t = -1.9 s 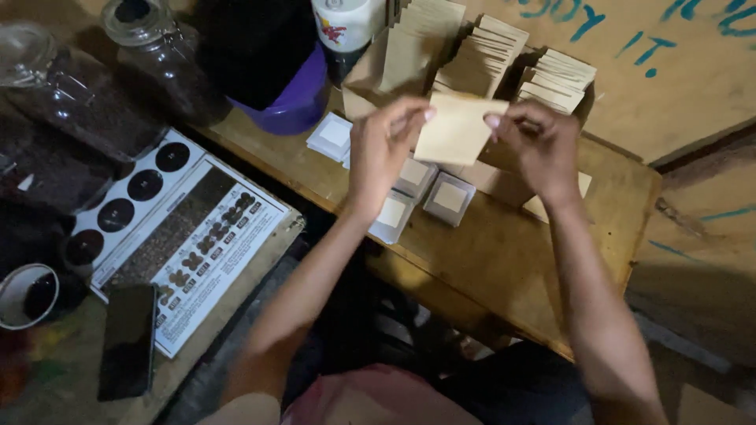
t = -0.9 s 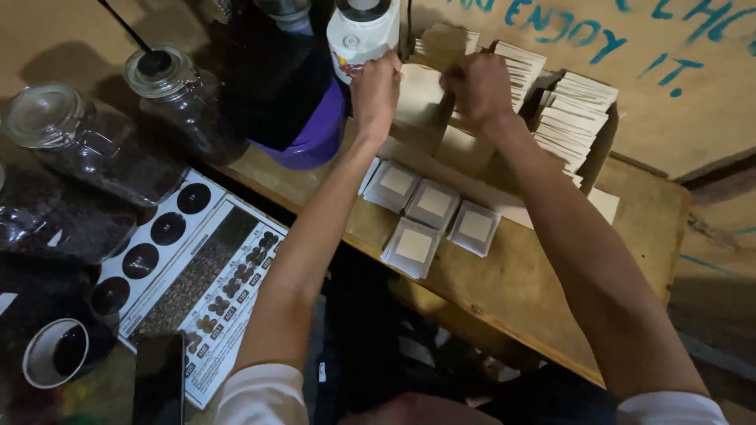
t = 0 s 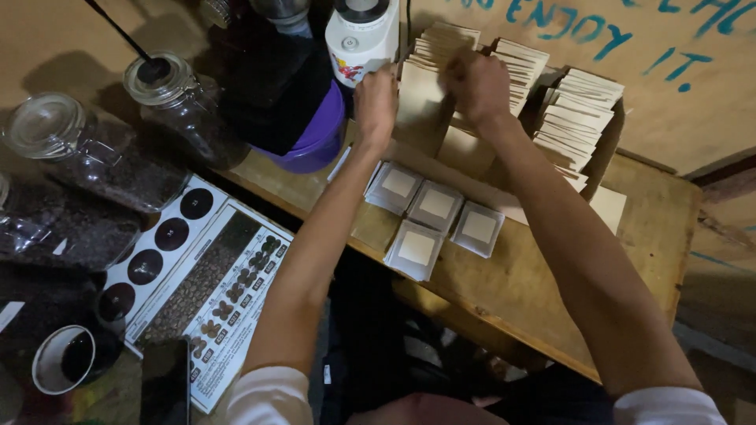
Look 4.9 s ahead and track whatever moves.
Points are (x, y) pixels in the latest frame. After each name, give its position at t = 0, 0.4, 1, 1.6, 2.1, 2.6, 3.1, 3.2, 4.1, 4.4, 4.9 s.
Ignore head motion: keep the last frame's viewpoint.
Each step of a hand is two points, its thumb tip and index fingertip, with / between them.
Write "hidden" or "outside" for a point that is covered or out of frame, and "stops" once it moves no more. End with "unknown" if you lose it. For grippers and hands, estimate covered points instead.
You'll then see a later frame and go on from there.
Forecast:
brown paper envelope: (604, 213) (604, 213) (604, 213) (637, 229) (572, 235) (515, 256) (513, 263) (513, 262) (510, 263) (515, 264) (507, 260)
left hand: (388, 85)/(394, 79) (398, 104)/(402, 86) (449, 176)/(449, 162) (498, 239)/(496, 222) (565, 287)/(549, 263) (503, 272)/(488, 262) (495, 272)/(486, 274) (492, 275)/(484, 276) (494, 279)/(485, 282) (502, 281)/(486, 289) (482, 271)/(481, 274)
right hand: (450, 81)/(450, 71) (522, 88)/(516, 67) (617, 204)/(641, 209) (667, 216)/(682, 202) (606, 229)/(628, 224) (554, 255)/(567, 232) (548, 258)/(570, 245) (546, 258)/(569, 249) (532, 261)/(542, 258) (541, 262)/(548, 266) (539, 268)/(528, 250)

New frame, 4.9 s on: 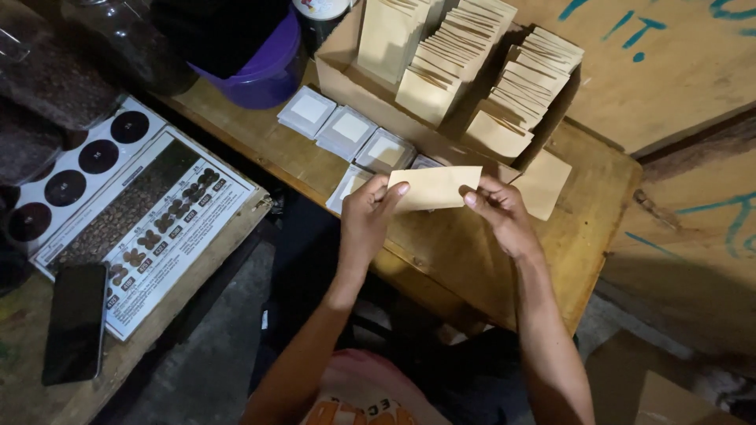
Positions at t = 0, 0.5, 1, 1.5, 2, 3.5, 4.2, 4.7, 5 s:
brown paper envelope: (433, 188) (445, 182) (436, 190) (446, 165) (408, 178) (358, 175) (354, 176) (365, 180) (371, 183)
white drip filter sachet: (426, 177) (426, 177) (426, 177) (426, 177) (426, 177) (435, 190) (440, 183) (454, 184) (454, 189)
left hand: (403, 190)/(404, 195) (404, 192)/(405, 186) (396, 182)/(400, 176) (404, 181)/(379, 146) (426, 182)/(370, 146) (373, 171)/(313, 154) (362, 171)/(309, 166) (371, 169)/(324, 171) (381, 173)/(337, 174)
right hand: (462, 196)/(455, 180) (493, 188)/(484, 175) (474, 187)/(462, 176) (476, 187)/(470, 168) (430, 213)/(425, 188) (431, 204)/(455, 181) (456, 199)/(456, 192) (468, 184)/(485, 168) (454, 193)/(476, 186)

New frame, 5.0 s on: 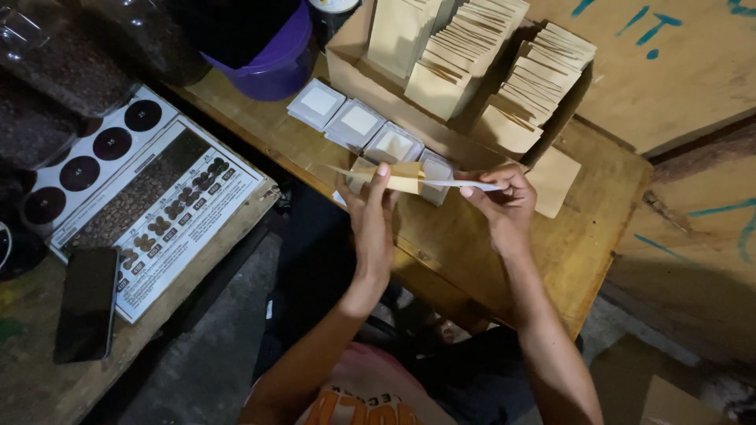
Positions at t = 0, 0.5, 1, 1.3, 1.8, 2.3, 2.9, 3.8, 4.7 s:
brown paper envelope: (377, 177) (389, 180) (396, 183) (400, 185) (419, 186) (464, 183) (472, 191) (444, 177) (442, 178)
white drip filter sachet: (461, 184) (447, 190) (435, 191) hidden hidden hidden hidden hidden hidden
left hand: (387, 167)/(343, 168) (407, 181)/(340, 166) (408, 177)/(346, 166) (410, 180)/(352, 174) (406, 167)/(381, 167) (452, 203)/(445, 201) (459, 223)/(449, 212) (425, 196)/(421, 185) (421, 166)/(421, 163)
right hand: (461, 189)/(483, 181) (448, 192)/(458, 188) (445, 191)/(461, 165) (438, 203)/(447, 173) (430, 203)/(453, 164) (472, 179)/(476, 179) (517, 170)/(499, 177) (470, 186)/(465, 176) (481, 167)/(491, 161)

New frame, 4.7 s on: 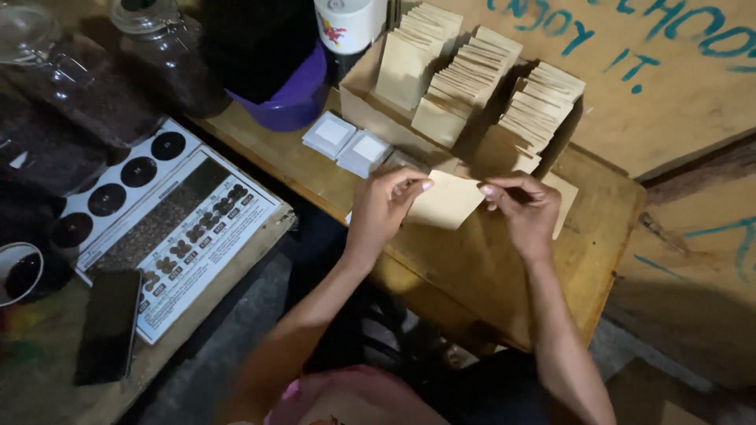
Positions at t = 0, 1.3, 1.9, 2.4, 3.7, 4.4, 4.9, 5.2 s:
brown paper envelope: (448, 199) (392, 72) (393, 69) (398, 74) stops
brown paper envelope: (554, 202) (554, 202) (554, 202) (554, 202) (565, 199) (482, 198) (451, 197) (455, 196)
left hand: (430, 186)/(430, 184) (359, 59)/(371, 44) (359, 64)/(368, 49) (372, 71)/(380, 45) (446, 202)/(450, 189) (457, 203)/(456, 205) (444, 205)/(431, 190) (436, 205)/(431, 199)
right hand: (484, 189)/(493, 183) (406, 52)/(405, 48) (401, 46)/(410, 44) (481, 37)/(479, 66) (604, 174)/(604, 178) (524, 180)/(538, 172) (483, 194)/(501, 171) (491, 190)/(510, 166)

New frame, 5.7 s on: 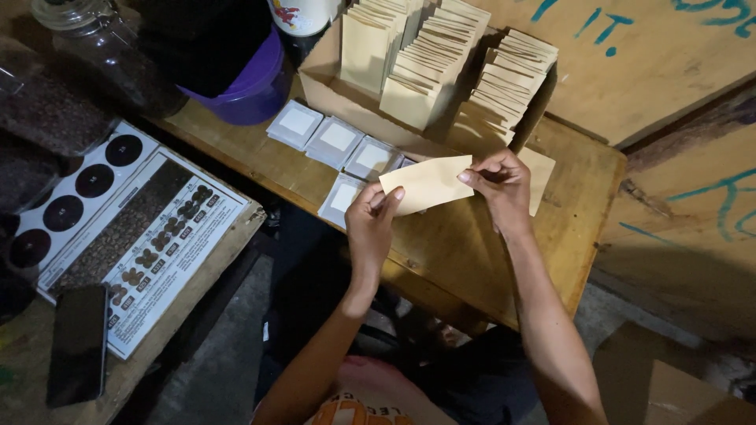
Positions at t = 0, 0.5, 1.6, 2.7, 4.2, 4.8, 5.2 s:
brown paper envelope: (426, 184) (426, 180) (425, 180) (439, 163) (359, 173) stops
left hand: (400, 191)/(400, 185) (399, 192)/(398, 190) (388, 185)/(393, 185) (397, 188)/(379, 159) (377, 170)/(318, 162) (375, 177)/(319, 169) (374, 174)/(318, 169)
right hand: (459, 175)/(477, 168) (451, 178)/(459, 168) (458, 179)/(450, 177) (477, 171)/(467, 153) (435, 186)/(436, 181) (420, 204)/(435, 199) (434, 202)/(436, 196)

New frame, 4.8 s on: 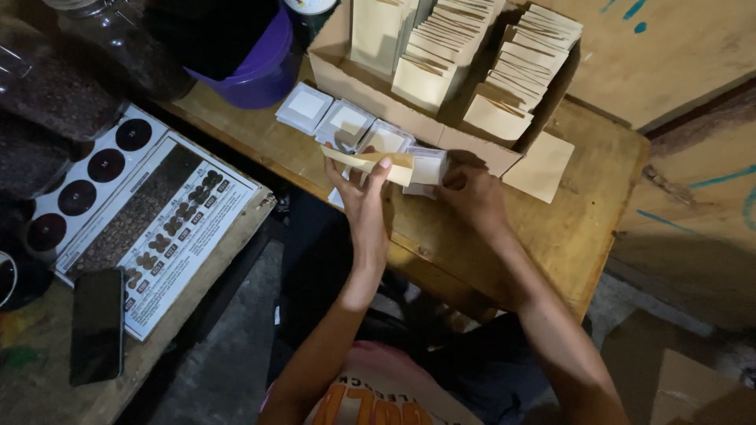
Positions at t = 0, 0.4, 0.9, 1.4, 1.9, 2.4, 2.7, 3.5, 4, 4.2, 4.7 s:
brown paper envelope: (369, 163) (366, 162) (353, 160) (371, 163) (374, 163) (372, 164) (374, 167) (382, 168) (395, 170) (388, 168) (395, 167)
white drip filter sachet: (426, 168) (434, 180) (446, 167) (450, 169) (446, 172) (442, 176) (443, 172) (436, 174) (439, 180) hidden hidden
left hand: (385, 164)/(327, 156) (384, 162)/(326, 155) (361, 143)/(316, 152) (386, 154)/(338, 156) (392, 159)/(337, 157) (384, 160)/(334, 161) (387, 160)/(335, 161) (391, 165)/(344, 164) (406, 165)/(358, 159) (401, 164)/(353, 160) (402, 163)/(361, 157)
right hand: (432, 192)/(448, 188) (447, 190)/(448, 184) (445, 179)/(462, 152) (448, 174)/(460, 164) (449, 174)/(457, 169) (446, 181)/(449, 175) (449, 177)/(453, 169) (443, 176)/(450, 169) (442, 177)/(449, 172) (438, 180)/(447, 163) (437, 189)/(446, 156)

